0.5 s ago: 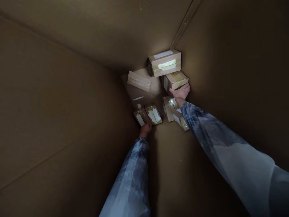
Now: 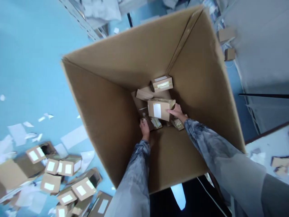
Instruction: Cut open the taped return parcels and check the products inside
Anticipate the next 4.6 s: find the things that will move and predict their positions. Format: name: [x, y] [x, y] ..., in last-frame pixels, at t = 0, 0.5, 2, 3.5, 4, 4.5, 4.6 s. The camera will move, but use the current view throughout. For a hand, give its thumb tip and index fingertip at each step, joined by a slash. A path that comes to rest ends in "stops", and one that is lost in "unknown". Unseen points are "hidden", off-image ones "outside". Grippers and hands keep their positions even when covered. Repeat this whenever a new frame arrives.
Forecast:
small taped cardboard parcel: [161, 109] [164, 135] outside outside outside outside outside
left hand: [145, 121]/[143, 119] [141, 136]/[142, 127] outside/[254, 200] [249, 208]/[239, 195] outside/[252, 202] [269, 206]/[242, 192] [271, 211]/[242, 192]
right hand: [166, 109]/[173, 105] [185, 145]/[180, 114] outside outside/[250, 216] unknown

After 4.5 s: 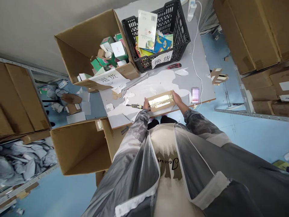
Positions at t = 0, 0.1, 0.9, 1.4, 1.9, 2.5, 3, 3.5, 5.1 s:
small taped cardboard parcel: [161, 103] [161, 102] [161, 101] [160, 103] [159, 104] [158, 105] [161, 96] [162, 99] [163, 99]
left hand: [146, 96]/[150, 101] [149, 94]/[150, 100] [156, 99]/[150, 99] [157, 112]/[149, 105] [151, 99]/[150, 100] stops

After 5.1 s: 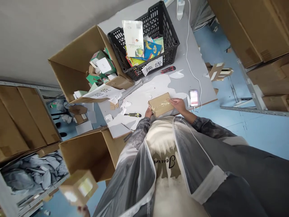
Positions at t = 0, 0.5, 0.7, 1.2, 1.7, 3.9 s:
right hand: [168, 99]/[169, 103] [163, 103]/[165, 102] [164, 105]/[165, 95] [167, 101]/[168, 102] [169, 104]/[171, 109] [168, 109]/[172, 108]

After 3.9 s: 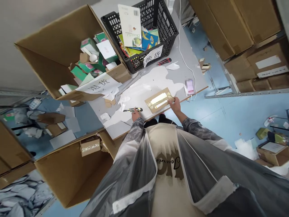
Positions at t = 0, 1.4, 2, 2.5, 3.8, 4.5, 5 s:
yellow and black utility knife: [133, 110] [157, 100] [146, 109] [146, 109] [148, 113] stops
left hand: [135, 107]/[140, 111] [159, 101]/[158, 97] [146, 112]/[145, 108] [147, 111]/[145, 108] [146, 114]/[146, 112] [146, 112]/[147, 111] [149, 113]/[149, 112]
right hand: [168, 100]/[171, 98] [163, 100]/[165, 99] [165, 100]/[166, 99] [156, 103]/[151, 96] [154, 100]/[157, 97] [159, 97]/[158, 96] [167, 107]/[164, 102]

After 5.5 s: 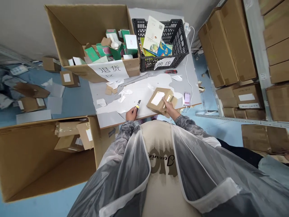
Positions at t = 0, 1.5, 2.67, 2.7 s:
small taped cardboard parcel: [161, 101] [158, 96] [153, 107] [153, 108]
yellow and black utility knife: [137, 107] [142, 106] [148, 112] [149, 115]
left hand: [137, 107]/[138, 107] [141, 106]/[144, 108] [148, 114]/[149, 115] [149, 115]/[150, 116]
right hand: [161, 97]/[163, 99] [151, 99]/[147, 93] [152, 104]/[155, 102] [152, 104]/[155, 102]

